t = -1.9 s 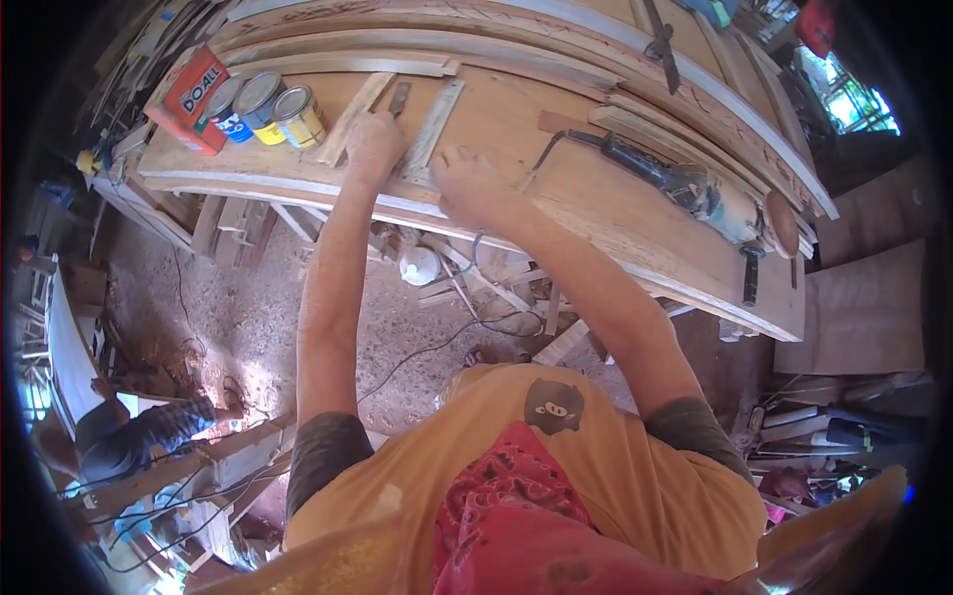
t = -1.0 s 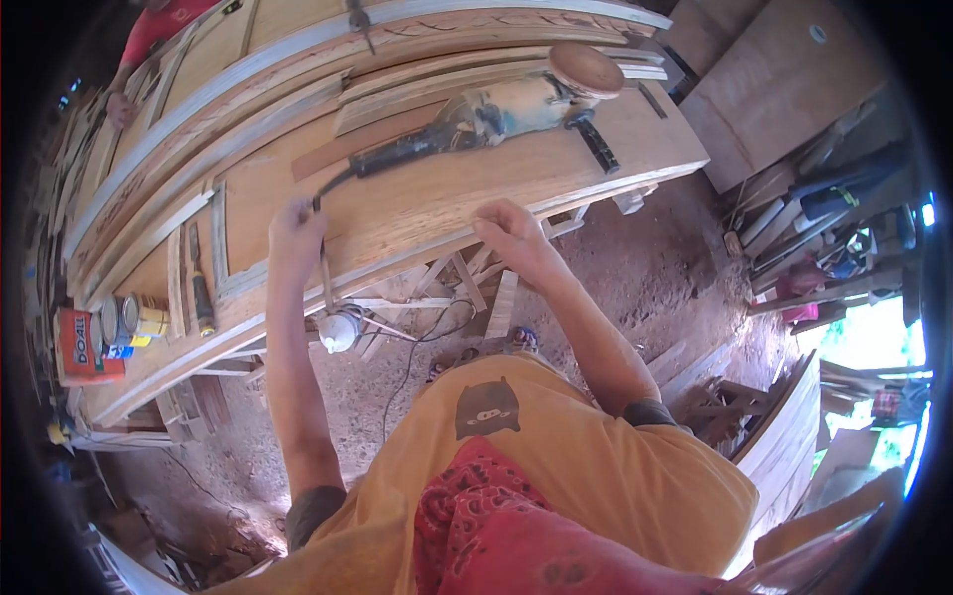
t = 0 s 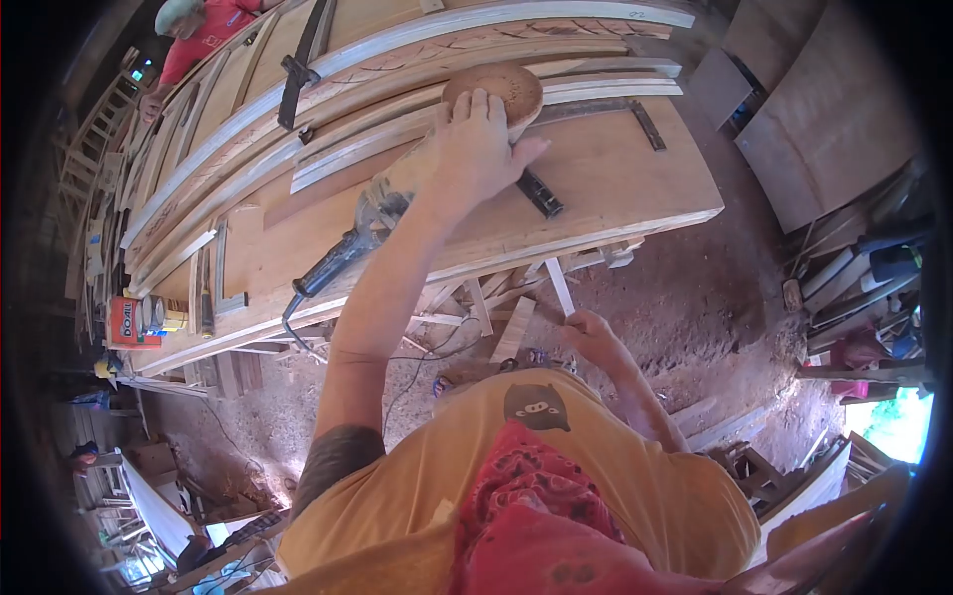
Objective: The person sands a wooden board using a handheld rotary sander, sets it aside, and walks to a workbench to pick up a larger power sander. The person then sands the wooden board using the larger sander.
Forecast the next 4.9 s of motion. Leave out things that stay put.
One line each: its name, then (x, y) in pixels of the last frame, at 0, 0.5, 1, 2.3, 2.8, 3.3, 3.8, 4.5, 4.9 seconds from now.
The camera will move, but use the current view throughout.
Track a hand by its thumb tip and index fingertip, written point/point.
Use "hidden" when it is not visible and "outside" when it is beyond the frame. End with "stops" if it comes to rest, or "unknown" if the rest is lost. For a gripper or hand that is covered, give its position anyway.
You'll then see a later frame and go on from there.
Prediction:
large teal power sander: (399, 193) (418, 187) (426, 178) (375, 211) (371, 220) (578, 334) (769, 453) (757, 391) (717, 311)
left hand: (533, 139)/(494, 100) (575, 173)/(538, 121) (548, 200)/(559, 154) (585, 243)/(553, 227) (559, 314)/(525, 284) (694, 459)/(685, 427) (772, 517)/(776, 490) (778, 526)/(778, 486) (793, 441)/(785, 393)
right hand: (562, 331)/(564, 329) (551, 320)/(553, 316) (566, 320)/(567, 318) (465, 284)/(464, 270) (471, 297)/(474, 281) (523, 332)/(525, 313) (606, 349)/(611, 330) (607, 365)/(613, 346) (618, 356)/(622, 338)

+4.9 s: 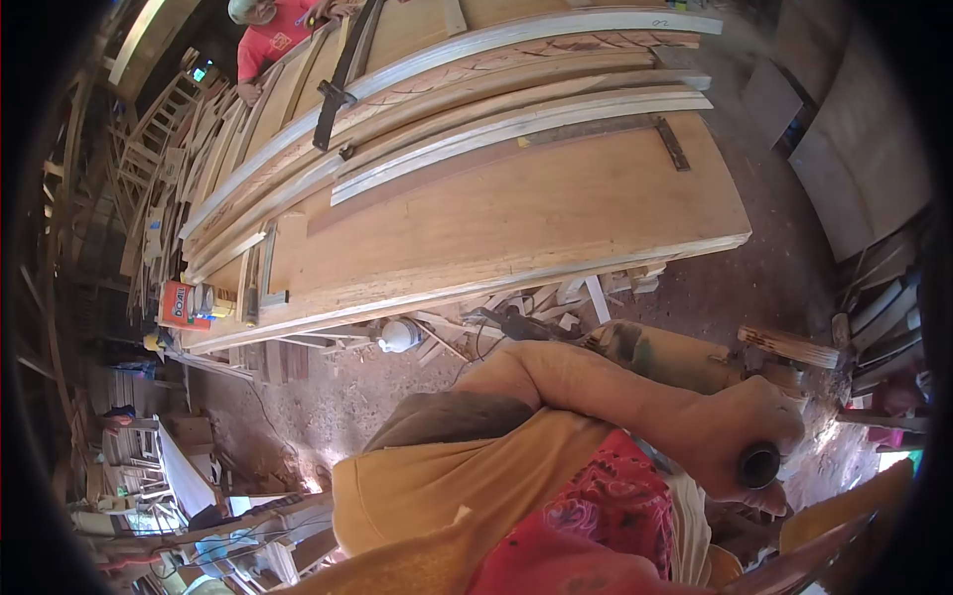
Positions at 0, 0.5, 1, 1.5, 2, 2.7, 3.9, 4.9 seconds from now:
large teal power sander: (663, 357) (749, 382) (769, 591) outside outside outside outside outside
left hand: (760, 516)/(761, 459) (786, 524)/(790, 479) outside outside outside outside outside outside
right hand: (627, 385)/(635, 367) (671, 414)/(683, 399) (701, 549)/(711, 546) outside outside outside outside outside

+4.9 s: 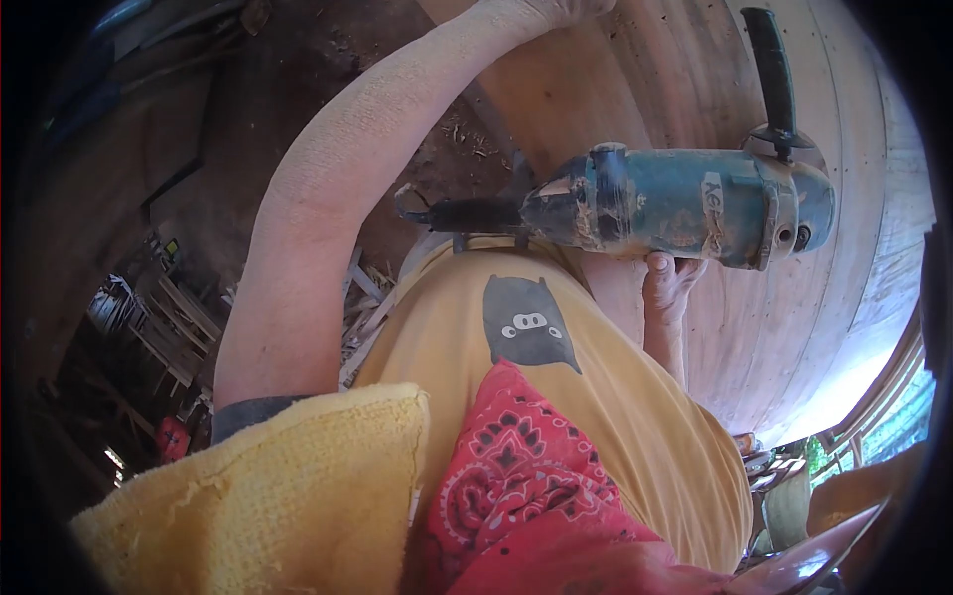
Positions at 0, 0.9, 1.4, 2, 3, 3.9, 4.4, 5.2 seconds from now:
large teal power sander: (655, 204) (672, 187) (680, 192) (680, 192) (674, 172) (705, 266) (710, 259) (744, 291)
left hand: outside outside outside (621, 24)/outside (621, 19)/outside outside (733, 180)/(725, 143) (793, 249)/(793, 215)
right hand: (651, 259)/(681, 209) (677, 273)/(703, 208) (655, 255)/(698, 276) (664, 254)/(700, 282) (494, 206)/(482, 193) (580, 355)/(587, 332) (592, 387)/(593, 346) (630, 445)/(659, 391)

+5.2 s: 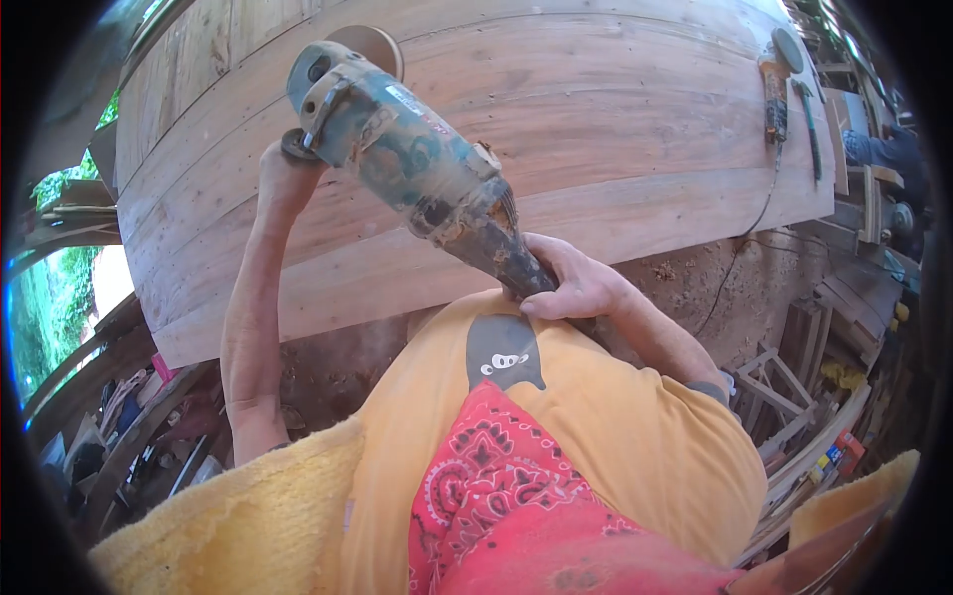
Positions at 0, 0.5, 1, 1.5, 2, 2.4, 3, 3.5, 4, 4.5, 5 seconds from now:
large teal power sander: (414, 164) (552, 70) outside outside outside outside (480, 4) outside outside outside outside
left hand: (339, 148)/(322, 153) (471, 39)/(448, 36) outside outside outside outside outside outside outside outside outside
right hand: (530, 318)/(498, 263) (640, 214)/(635, 191) (619, 75)/(619, 66) (602, 65)/(600, 59) (593, 80)/(593, 73) (599, 97)/(596, 88) (581, 102)/(576, 93) (610, 110)/(609, 101) (621, 50)/(622, 46) outside (617, 63)/(612, 59)

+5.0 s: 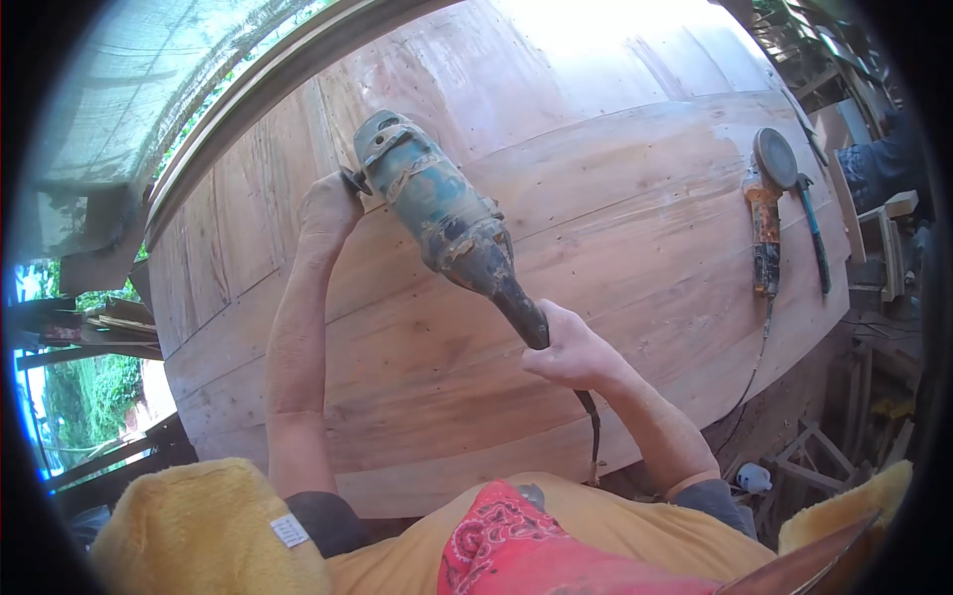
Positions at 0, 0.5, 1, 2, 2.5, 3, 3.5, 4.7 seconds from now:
large teal power sander: (436, 204) (476, 202) (437, 226) (445, 101) (447, 215) (466, 224) (473, 225) (471, 233)
left hand: (352, 191)/(352, 187) (384, 177)/(384, 171) (352, 206)/(353, 201) (357, 110)/(358, 99) (355, 200)/(354, 192) (371, 197)/(369, 191) (379, 194)/(376, 191) (377, 200)/(375, 195)
right hand: (529, 352)/(534, 329) (537, 375)/(544, 357) (514, 386)/(520, 365) (528, 210)/(539, 202) (542, 364)/(547, 341) (539, 388)/(546, 364) (543, 392)/(549, 373) (534, 398)/(542, 379)

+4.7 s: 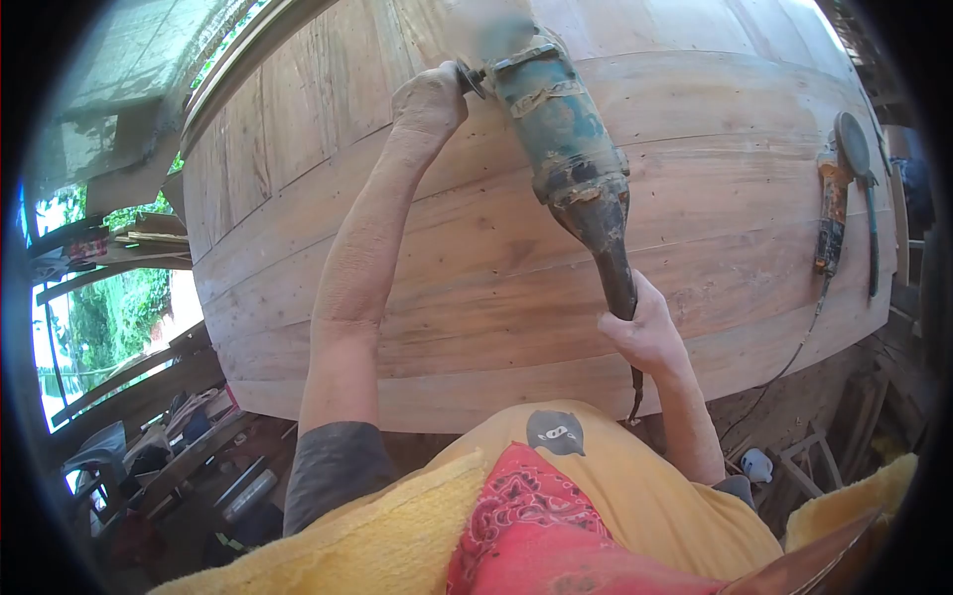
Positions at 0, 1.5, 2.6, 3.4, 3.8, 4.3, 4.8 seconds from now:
large teal power sander: (560, 129) (524, 130) (511, 118) (569, 68) (540, 1) (461, 42) (552, 56)
left hand: (454, 87)/(452, 82) (423, 97)/(423, 91) (416, 86)/(413, 80) (465, 34)/(463, 30) outside (373, 54)/(368, 50) (454, 37)/(455, 28)
right hand: (604, 314)/(613, 297) (590, 307)/(597, 288) (569, 291)/(579, 273) (629, 240)/(632, 223) (622, 129)/(631, 123) (563, 149)/(573, 140) (609, 229)/(610, 208)

